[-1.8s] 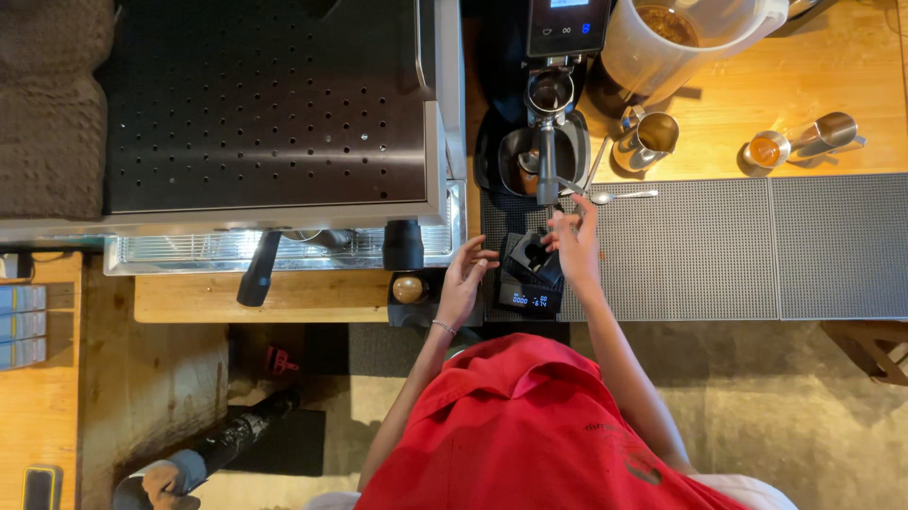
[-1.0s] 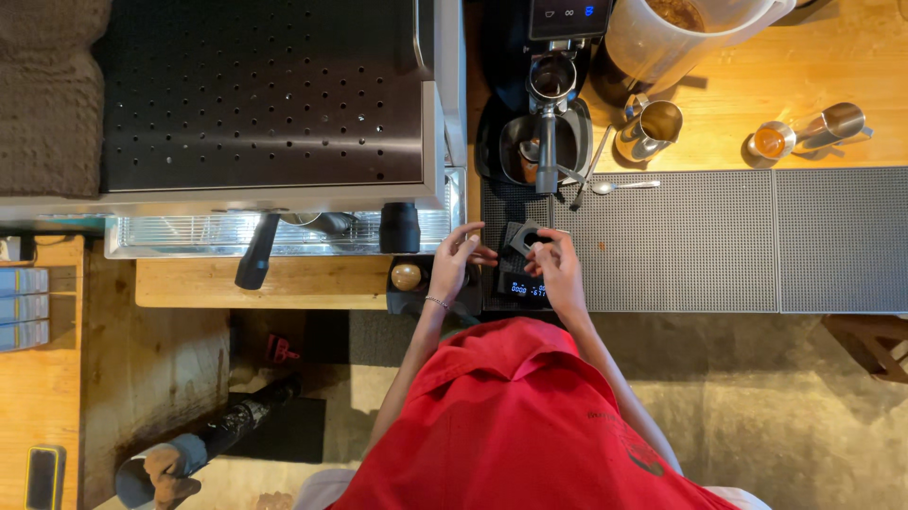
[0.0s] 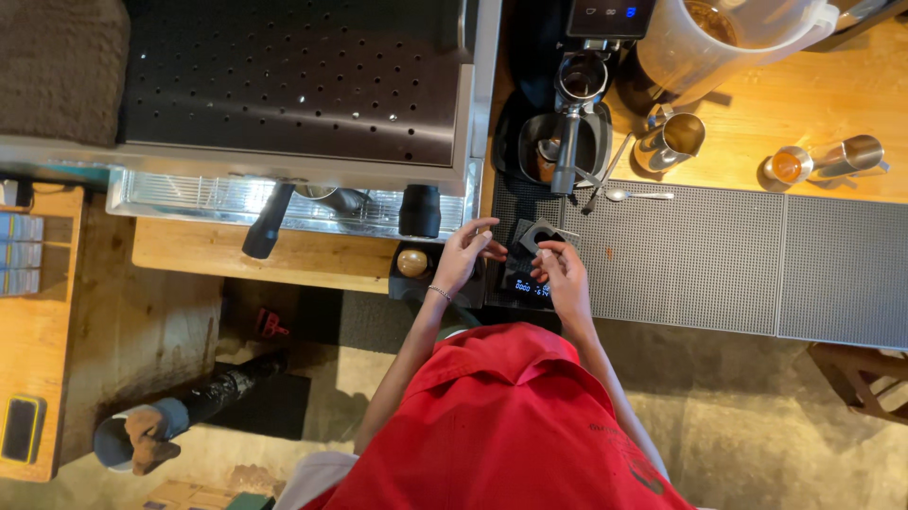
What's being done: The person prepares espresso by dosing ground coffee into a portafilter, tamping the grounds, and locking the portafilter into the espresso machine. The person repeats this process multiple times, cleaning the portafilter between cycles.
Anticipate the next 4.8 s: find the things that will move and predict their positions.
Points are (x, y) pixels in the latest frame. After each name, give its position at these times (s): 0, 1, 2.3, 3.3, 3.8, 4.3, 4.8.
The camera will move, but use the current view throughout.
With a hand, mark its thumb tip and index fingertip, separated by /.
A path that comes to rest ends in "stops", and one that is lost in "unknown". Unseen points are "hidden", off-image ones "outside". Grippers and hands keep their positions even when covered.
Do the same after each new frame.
left hand: (491, 234)/(499, 220) (475, 264)/(482, 247) (403, 272)/(413, 258) (396, 265)/(404, 250) (398, 268)/(407, 254) (407, 268)/(414, 254) (408, 268)/(414, 252)
right hand: (547, 251)/(541, 246) (515, 254)/(508, 249) (407, 275)/(408, 268) (426, 255)/(422, 248) stops

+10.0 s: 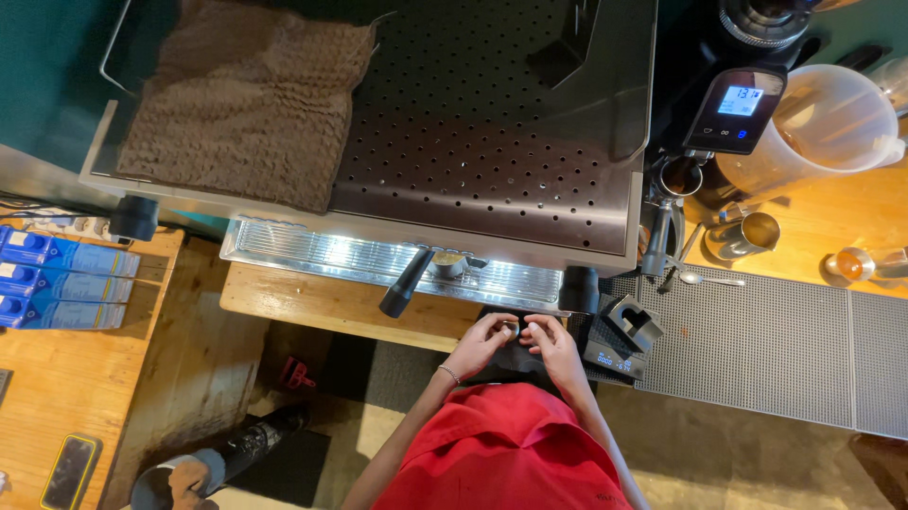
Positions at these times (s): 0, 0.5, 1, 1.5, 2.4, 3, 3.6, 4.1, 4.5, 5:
small steel pitcher with handle: (450, 264) (450, 264) (450, 264) (450, 264) (443, 263) (409, 254) (364, 251) (366, 248) (358, 251) (358, 251)
left hand: (509, 331)/(517, 318) (509, 332)/(517, 318) (509, 331)/(515, 317) (509, 332)/(516, 317) (447, 267)/(441, 247) (424, 278)/(391, 233) (381, 273)/(354, 225) (371, 270)/(356, 226) (364, 281)/(326, 236) (378, 293)/(344, 261)
right hand: (532, 325)/(526, 319) (527, 322)/(519, 316) (535, 321)/(527, 315) (536, 323)/(530, 317) (485, 270)/(486, 259) (453, 271)/(451, 257) (412, 277)/(406, 265) (410, 252)/(395, 259) (398, 246)/(401, 267) (393, 251)/(396, 271)

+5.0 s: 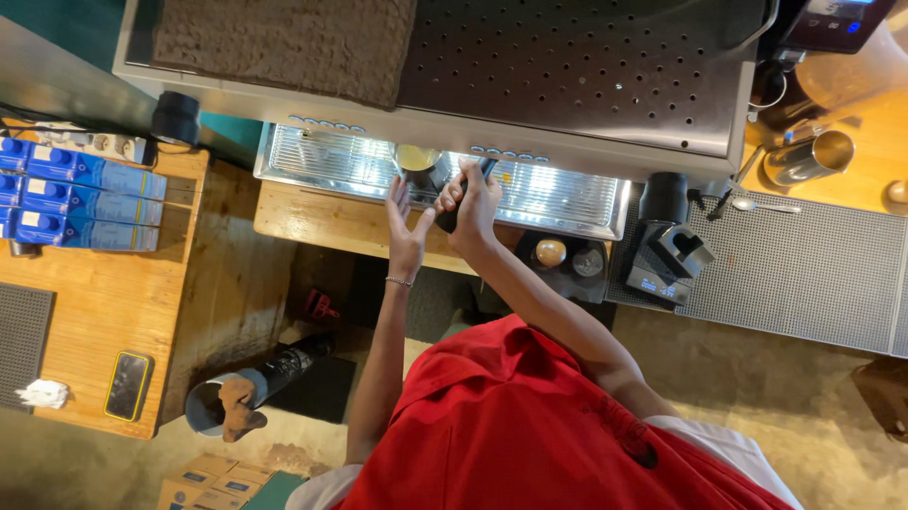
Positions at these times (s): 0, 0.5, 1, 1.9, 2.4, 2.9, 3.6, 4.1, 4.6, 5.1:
black-handled portafilter with spout: (472, 184) (475, 182) (475, 181) (455, 169) (494, 183) (519, 204) (496, 235) (412, 278) (254, 320) (160, 371)
left hand: (433, 211)/(396, 177) (437, 214)/(400, 183) (435, 213)/(405, 183) (432, 204)/(399, 176) (435, 194)/(421, 172) (429, 186)/(438, 182) (422, 243)/(408, 228) (366, 311)/(355, 301) (242, 360)/(236, 354) (189, 424)/(186, 429)
right hand: (459, 160)/(462, 182) (459, 160)/(463, 184) (460, 159)/(462, 183) (447, 149)/(439, 166) (469, 174)/(469, 191) (495, 198)/(496, 214) (470, 244)/(479, 259) (396, 296)/(409, 304) (245, 342)/(260, 344) (163, 392)/(177, 390)

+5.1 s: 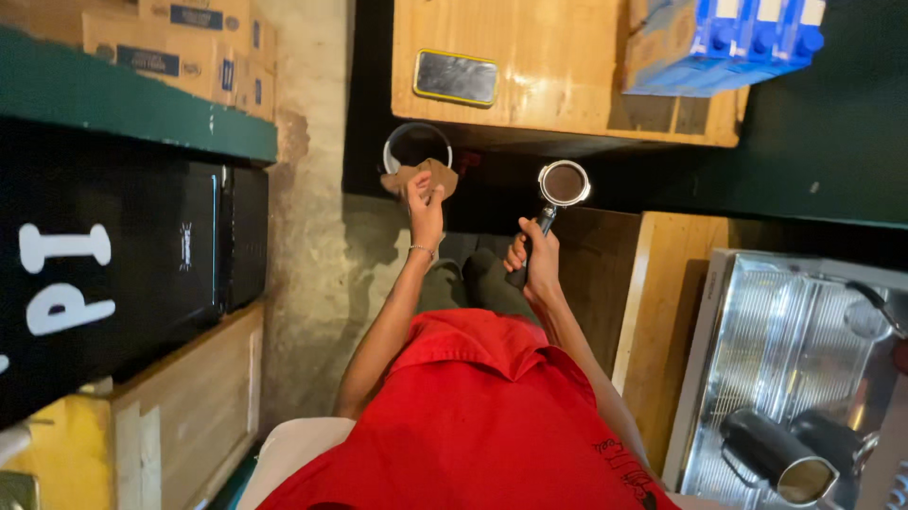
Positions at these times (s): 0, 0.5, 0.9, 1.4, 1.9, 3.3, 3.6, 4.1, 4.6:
black-handled portafilter with spout: (548, 217) (459, 162) (417, 167) (420, 166) (422, 166) (419, 171) (434, 186) (452, 196) (459, 190)
small brown rag: (420, 178) (427, 178) (420, 191) (410, 192) (413, 195) (426, 186) (420, 203) (428, 172) (439, 204)
left hand: (440, 185)/(428, 173) (416, 181)/(393, 181) (399, 191)/(383, 191) (381, 193)/(389, 203) (382, 204)/(401, 208) (387, 140)/(397, 143) (403, 148)/(409, 156) (430, 183)/(427, 177) (409, 172)/(423, 175)
right hand: (520, 219)/(524, 236) (453, 186)/(458, 195) (422, 186)/(426, 174) (423, 183)/(435, 174) (424, 182)/(435, 177) (416, 190)/(429, 201) (438, 203)/(443, 211) (456, 191)/(447, 214) (456, 210)/(465, 217)

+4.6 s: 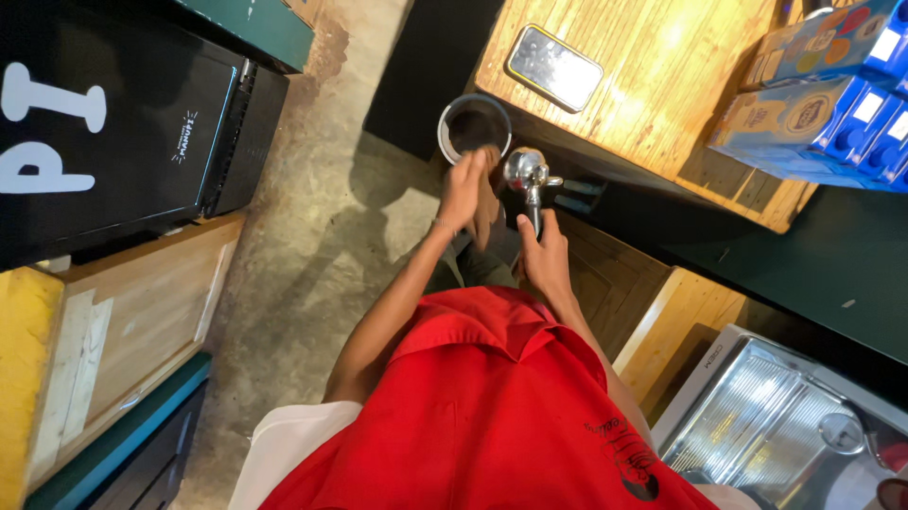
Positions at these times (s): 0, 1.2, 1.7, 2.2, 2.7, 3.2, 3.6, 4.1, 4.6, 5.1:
black-handled portafilter with spout: (532, 198) (557, 247) (628, 431) outside outside outside outside outside hidden hidden
small brown rag: (484, 191) (482, 168) stops
left hand: (478, 156)/(488, 162) (523, 203)/(531, 194) (628, 400)/(634, 401) outside outside outside outside outside outside outside
right hand: (522, 218)/(525, 226) (563, 263)/(545, 260) (628, 458)/(630, 451) outside outside outside outside outside outside outside

